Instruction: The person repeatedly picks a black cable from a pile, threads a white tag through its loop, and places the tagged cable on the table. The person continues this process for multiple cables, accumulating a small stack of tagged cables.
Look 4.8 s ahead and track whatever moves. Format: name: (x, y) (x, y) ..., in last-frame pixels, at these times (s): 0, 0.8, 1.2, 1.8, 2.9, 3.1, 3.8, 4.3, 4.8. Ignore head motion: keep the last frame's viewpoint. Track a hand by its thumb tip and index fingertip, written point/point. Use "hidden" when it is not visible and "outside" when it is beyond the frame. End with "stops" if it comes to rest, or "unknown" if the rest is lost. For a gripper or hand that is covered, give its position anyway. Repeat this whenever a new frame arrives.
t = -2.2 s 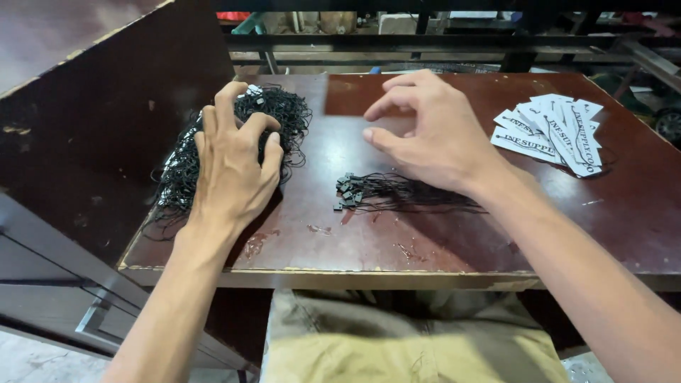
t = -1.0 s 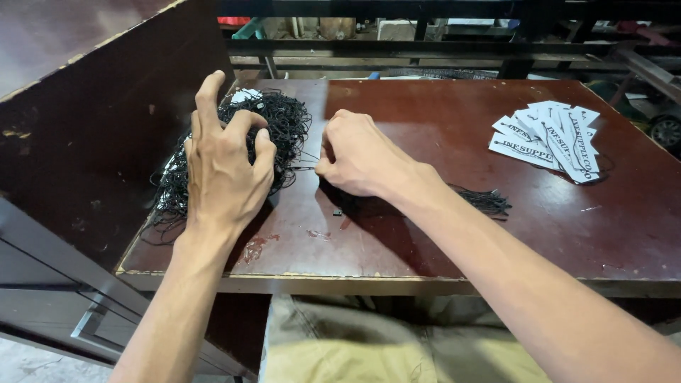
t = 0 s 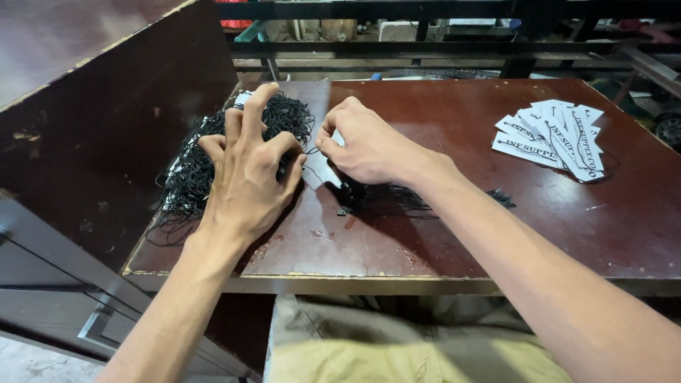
black tag string: (313, 153) (322, 159) (328, 146) (350, 147) (402, 159) (399, 161) (354, 155) (367, 135) (368, 133)
left hand: (301, 158)/(288, 158) (322, 162)/(311, 170) (319, 171)/(311, 175) (333, 161)/(323, 143) (293, 151)/(290, 136) (294, 149)/(292, 145) (354, 175)/(343, 170) (353, 172)/(337, 181) (365, 152)/(366, 129)
right hand: (315, 137)/(324, 151) (318, 175)/(310, 151) (339, 150)/(337, 147) (366, 141)/(365, 147) (414, 150)/(420, 128) (403, 173)/(381, 165) (356, 151)/(357, 153) (369, 136)/(369, 135) (371, 130)/(369, 130)

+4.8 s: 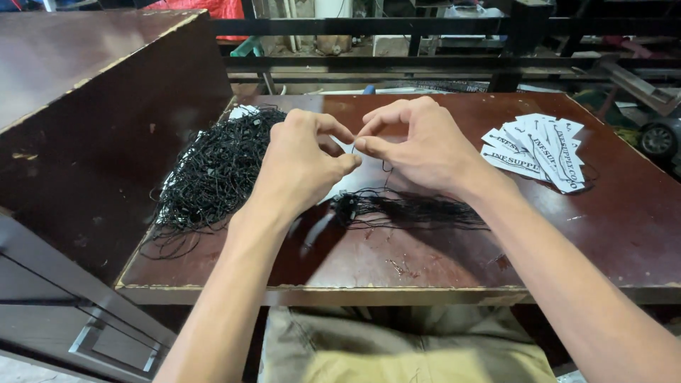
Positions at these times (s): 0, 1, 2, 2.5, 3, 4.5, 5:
black tag string: (356, 147) (361, 156) (366, 147) (420, 158) (396, 149) (369, 158) (403, 153)
left hand: (353, 165)/(354, 142) (346, 156)/(353, 158) (305, 147)/(316, 147) (307, 172)/(314, 175) (402, 160)/(396, 156) (374, 146)/(382, 144) (349, 161)/(354, 160)
right hand: (359, 144)/(357, 145) (356, 163)/(347, 150) (405, 155)/(414, 161) (434, 159)/(437, 172) (396, 138)/(394, 141) (370, 150)/(373, 141) (453, 160)/(450, 162)

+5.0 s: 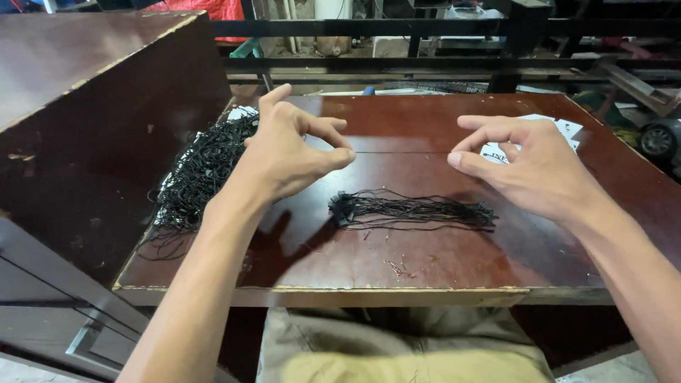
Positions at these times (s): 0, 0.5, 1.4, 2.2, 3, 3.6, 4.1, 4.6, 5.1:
black tag string: (402, 153) (411, 176) (418, 202) hidden hidden hidden hidden hidden hidden
left hand: (349, 161)/(353, 160) (343, 188)/(349, 183) (343, 214)/(353, 204) (325, 171)/(312, 132) (387, 224)/(370, 155) (382, 225)/(369, 183) (287, 159)/(273, 131) (280, 170)/(268, 157) (282, 161)/(270, 155)
right hand: (453, 160)/(449, 162) (477, 179)/(474, 182) (494, 208)/(480, 205) (405, 171)/(405, 159) (439, 224)/(432, 186) (454, 215)/(434, 186) (413, 162)/(406, 153) (346, 168)/(336, 158) (299, 164)/(300, 155)

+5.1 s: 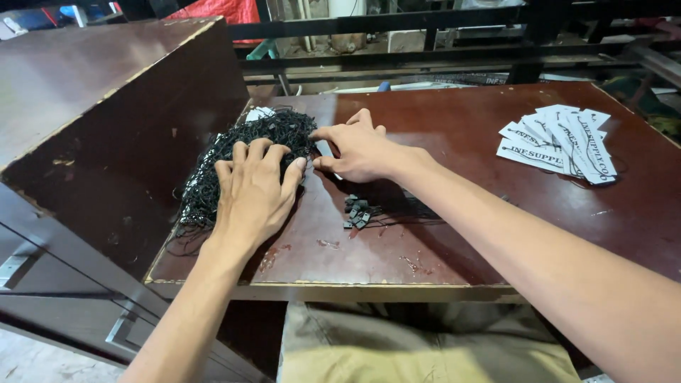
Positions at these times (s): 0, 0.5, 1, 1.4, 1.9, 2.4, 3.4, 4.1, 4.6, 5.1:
black tag string: hidden (315, 151) (356, 138) (353, 130) (366, 132) (370, 160) (375, 142) (375, 143) (403, 134) (374, 154)
left hand: (299, 160)/(288, 154) (299, 157)/(294, 138) (275, 150)/(274, 134) (319, 145)/(323, 127) (282, 142)/(280, 138) (278, 140)/(277, 137) (251, 142)/(254, 141) (362, 145)/(369, 147) (331, 146)/(337, 146) (362, 141)/(369, 139)
right hand: (317, 162)/(317, 153) (315, 149)/(320, 153) (351, 120)/(352, 127) (349, 125)/(350, 125) (367, 131)/(367, 131) (378, 152)/(373, 154) (392, 137)/(391, 144) (381, 136)/(380, 140) (410, 119)/(407, 128) (365, 144)/(363, 141)

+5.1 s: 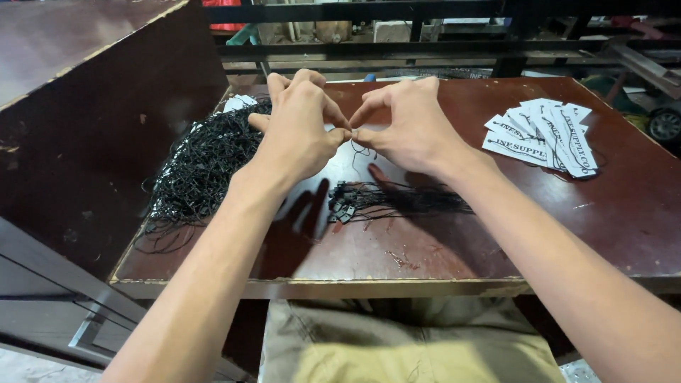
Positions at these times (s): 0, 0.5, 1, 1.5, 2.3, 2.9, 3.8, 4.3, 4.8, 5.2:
black tag string: (358, 147) (358, 150) (370, 149) (365, 125) (336, 119) (349, 148) (358, 117) (389, 130) (420, 180) (418, 182)
left hand: (346, 133)/(353, 131) (351, 139)/(356, 139) (345, 135)/(353, 133) (317, 124)/(320, 123) (254, 103)/(256, 103) (344, 147)/(351, 137) (282, 122)/(285, 121) (318, 130)/(322, 136) (346, 190)/(348, 200) (336, 192)/(345, 199)
right hand: (349, 135)/(347, 133) (355, 139)/(354, 141) (356, 131)/(355, 137) (374, 135)/(376, 136) (390, 134)/(389, 141) (351, 148)/(352, 147) (415, 115)/(412, 109) (457, 127)/(460, 136) (486, 164)/(487, 166) (493, 181)/(495, 190)

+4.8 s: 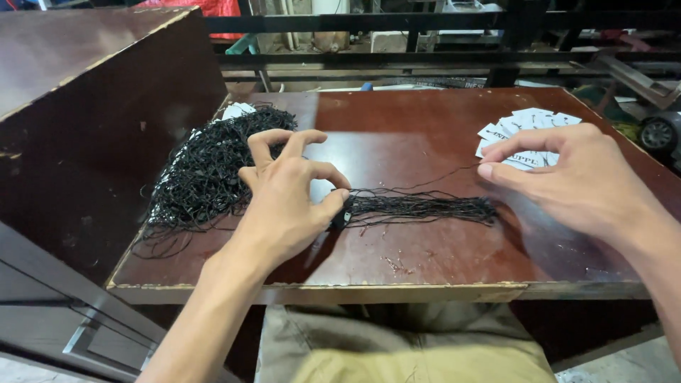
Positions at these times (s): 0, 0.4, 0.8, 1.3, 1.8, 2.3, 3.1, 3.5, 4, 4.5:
left hand: (345, 195)/(347, 205) (335, 197)/(344, 204) (345, 195)/(344, 206) (347, 186)/(337, 204) (322, 167)/(325, 185) (342, 193)/(331, 152) (389, 204)/(374, 202) (400, 198)/(379, 185) (391, 200)/(380, 167) (355, 217)/(357, 208)
right hand: (481, 170)/(483, 172) (489, 187)/(490, 195) (497, 189)/(499, 206) (497, 195)/(504, 216) (504, 191)/(505, 209) (470, 197)/(464, 186) (453, 205)/(443, 203) (430, 196)/(426, 175) (452, 196)/(433, 178) (476, 212)/(474, 213)

